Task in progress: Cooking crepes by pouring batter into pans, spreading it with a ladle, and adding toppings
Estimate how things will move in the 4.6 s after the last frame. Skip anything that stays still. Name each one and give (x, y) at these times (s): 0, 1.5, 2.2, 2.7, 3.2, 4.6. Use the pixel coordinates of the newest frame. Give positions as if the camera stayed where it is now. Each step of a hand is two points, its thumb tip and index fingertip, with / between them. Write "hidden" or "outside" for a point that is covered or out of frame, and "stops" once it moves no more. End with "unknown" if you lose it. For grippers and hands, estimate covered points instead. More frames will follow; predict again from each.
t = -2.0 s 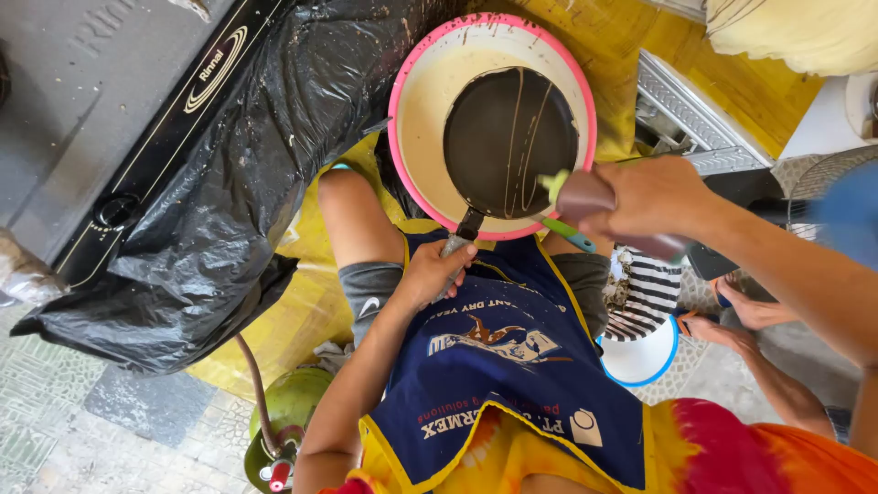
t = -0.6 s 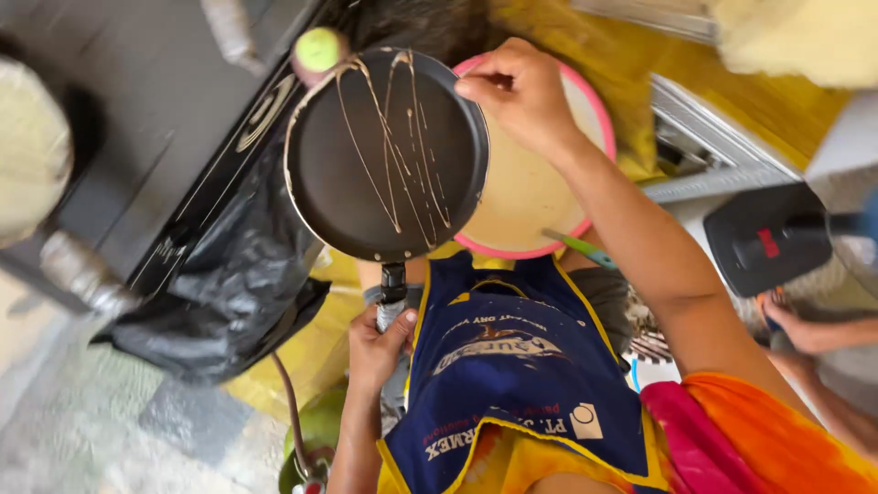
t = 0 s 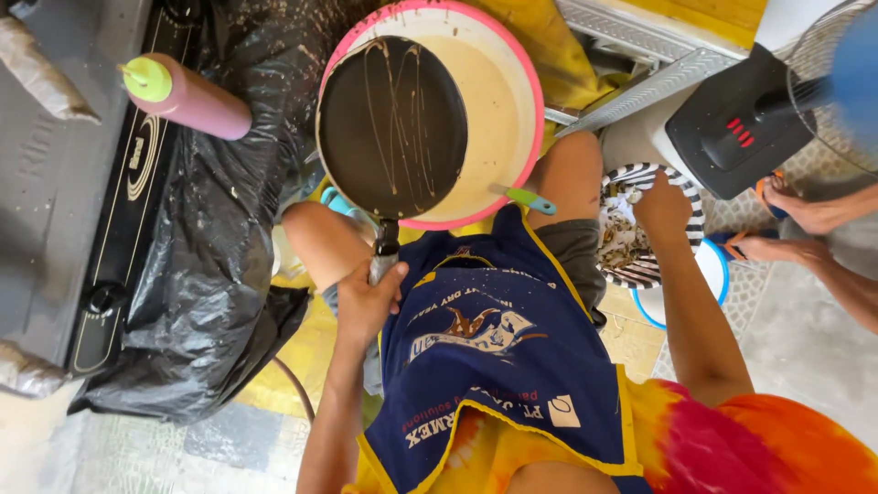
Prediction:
black frying pan with wrapped handle: (392, 129) (347, 94) (412, 80) (448, 125) (466, 115) (447, 112)
ladle with green handle: (521, 198) (429, 73) (424, 130) (479, 100) (487, 83) (499, 198)
left hand: (404, 265)/(394, 286) (341, 188)/(352, 214) (394, 193)/(411, 216) (421, 222)/(414, 240) (425, 229)/(427, 248) (376, 222)/(359, 225)
right hand: (646, 198)/(660, 173) (540, 118)/(517, 88) (526, 171)/(508, 146) (551, 159)/(548, 129) (561, 149)/(564, 118) (509, 220)/(501, 197)

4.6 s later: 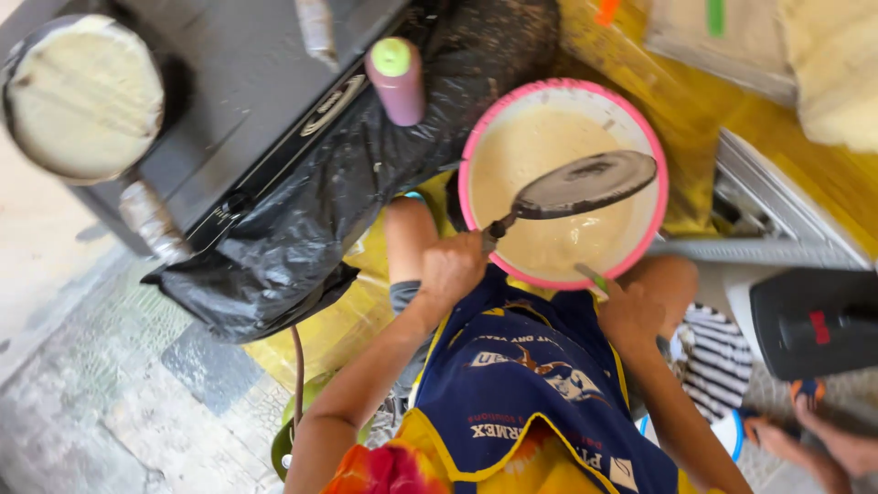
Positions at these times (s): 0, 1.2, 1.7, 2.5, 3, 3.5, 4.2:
black frying pan with wrapped handle: (583, 185) outside (324, 26) stops
black frying pan with wrapped handle: (317, 30) outside outside outside outside (197, 161) (557, 209)
chocolate squeeze bottle with green cap: (397, 81) (397, 81) (397, 81) (397, 81) (397, 81) (387, 67) (634, 245)
ladle with green handle: (593, 279) (612, 294) stops
left hand: (489, 249)/(475, 244) outside/(333, 1) outside/(319, 63) (439, 224)/(429, 259) (557, 181)/(524, 139) (309, 302)/(312, 307) (511, 291)/(500, 309)
right hand: (599, 303)/(600, 279) outside (829, 117)/(807, 118) outside (582, 103)/(557, 143) (369, 102)/(409, 43) (601, 268)/(628, 227)

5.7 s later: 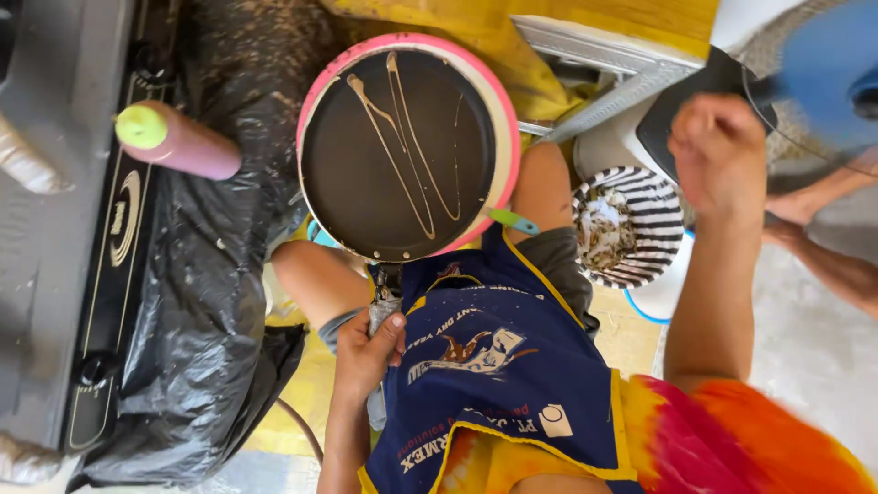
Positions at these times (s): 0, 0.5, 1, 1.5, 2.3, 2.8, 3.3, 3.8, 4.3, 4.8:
black frying pan with wrapped handle: (398, 154) (396, 160) (372, 170) (384, 149) (341, 128) (423, 165) (448, 147) (412, 141) (391, 159) (399, 141)
ladle with green handle: (510, 220) (499, 215) (513, 143) (448, 157) (413, 144) (465, 132) (494, 134) (513, 112) (500, 176) (463, 133)
left hand: (400, 314)/(397, 342) (398, 279)/(387, 303) (366, 281)/(342, 306) (359, 233)/(366, 257) (388, 249)/(401, 260) (403, 233)/(404, 257) (424, 257)/(423, 273) (398, 251)/(385, 261) (371, 263)/(349, 283) (386, 248)/(393, 263)
right hand: (675, 123)/(688, 112) (522, 219)/(529, 187) (572, 138)/(575, 143) (550, 174)/(531, 150) (526, 177)/(498, 160) (538, 177)/(534, 150) (575, 186)/(569, 157) (581, 180)/(584, 151) (547, 207)/(551, 190) (525, 189)/(528, 164)

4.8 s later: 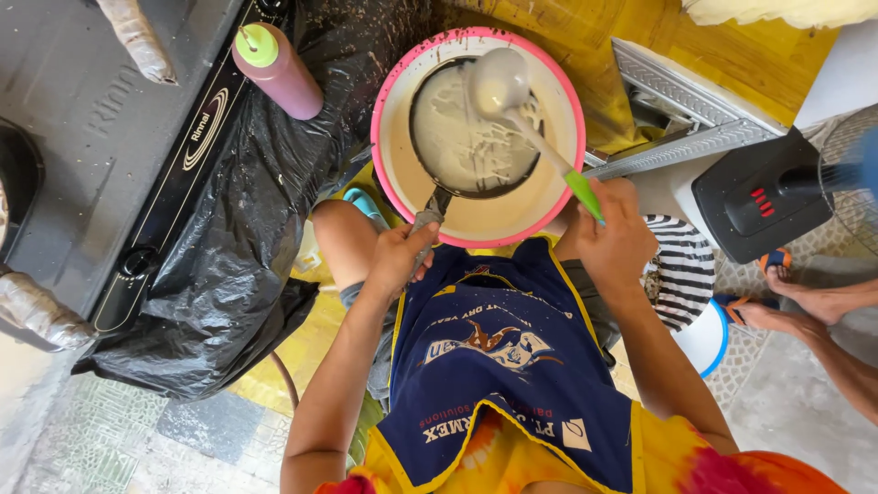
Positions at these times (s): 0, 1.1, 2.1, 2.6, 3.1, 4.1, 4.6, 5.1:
black frying pan with wrapped handle: (476, 128) (462, 126) outside outside stops
black frying pan with wrapped handle: (38, 305) (38, 305) outside outside outside (218, 60) (175, 75) (132, 91)
ladle with green handle: (535, 137) (539, 225) (553, 234) stops
left hand: (434, 225)/(435, 242) (417, 237)/(404, 248) (27, 295)/(70, 294) unknown
right hand: (585, 204)/(595, 181) (499, 238)/(504, 220) (291, 131)/(240, 127) (691, 28)/(699, 13) outside (457, 78)/(452, 73) unknown

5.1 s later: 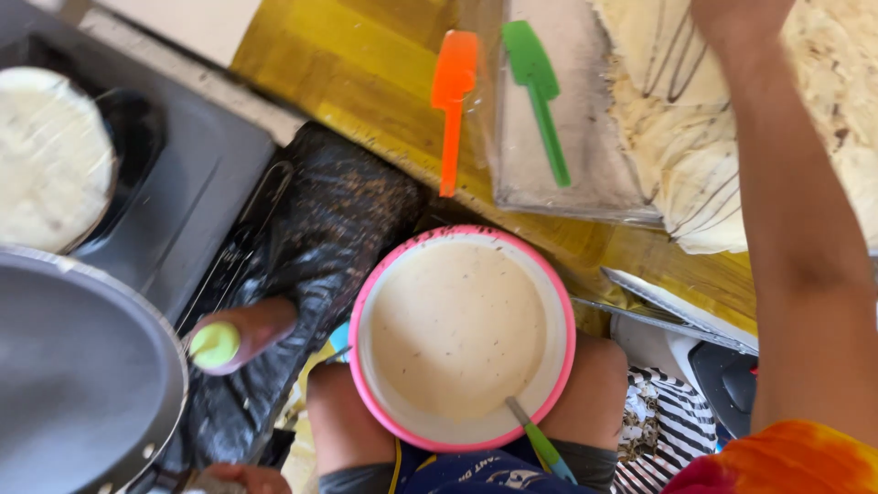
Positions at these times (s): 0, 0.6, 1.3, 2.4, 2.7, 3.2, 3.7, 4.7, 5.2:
black frying pan with wrapped handle: (75, 370) outside (444, 438) (176, 481) (367, 427) (436, 407) (401, 397) (394, 376) (381, 347)
chocolate squeeze bottle with green cap: (241, 336) (242, 320) outside (235, 354) stops
ladle with green handle: (539, 440) (539, 440) (539, 440) (539, 440) (539, 440) (539, 440) (533, 423) outside outside
left hand: (16, 407)/(60, 383) outside outside outside outside outside outside (372, 453)/(375, 463) (409, 467)/(419, 464)
right hand: (655, 23)/outside (219, 352)/(243, 287) outside/(501, 473) (295, 422)/(287, 376) (592, 414)/(602, 408) (640, 441)/(667, 431) (566, 419)/(563, 424) outside/(584, 483) outside

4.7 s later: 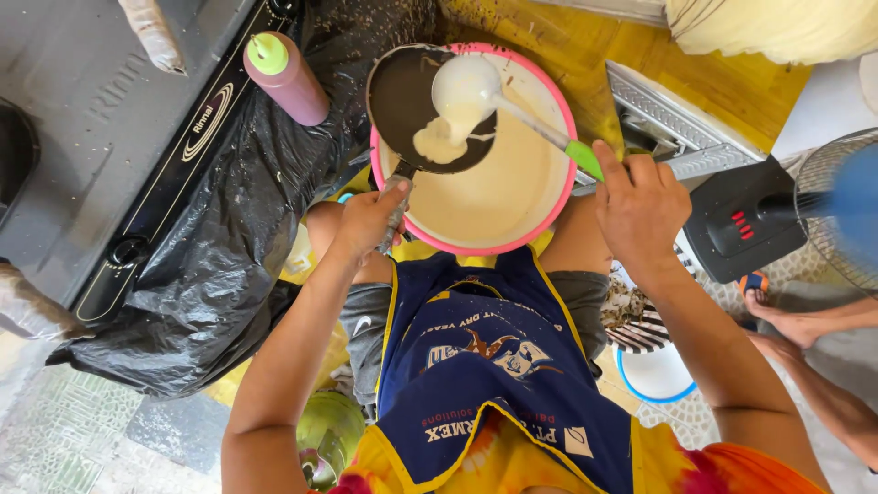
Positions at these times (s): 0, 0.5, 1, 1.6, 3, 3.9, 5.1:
black frying pan with wrapped handle: (151, 33) (151, 33) (151, 33) (151, 33) (151, 33) outside outside
black frying pan with wrapped handle: (428, 110) (414, 103) (488, 149) (508, 147) (484, 138) outside outside
ladle with green handle: (521, 118) (508, 118) (539, 133) (587, 134) (524, 231) (547, 238) (547, 238)
left hand: (407, 183)/(406, 208) (434, 223)/(442, 228) (450, 193)/(446, 220) (462, 244)/(455, 254) (417, 225)/(400, 218) outside/(205, 33) (306, 242)/(333, 276)
right hand: (613, 171)/(597, 147) (607, 174)/(588, 149) (611, 188)/(608, 165) (648, 211)/(653, 181) (526, 250)/(516, 232) outside outside

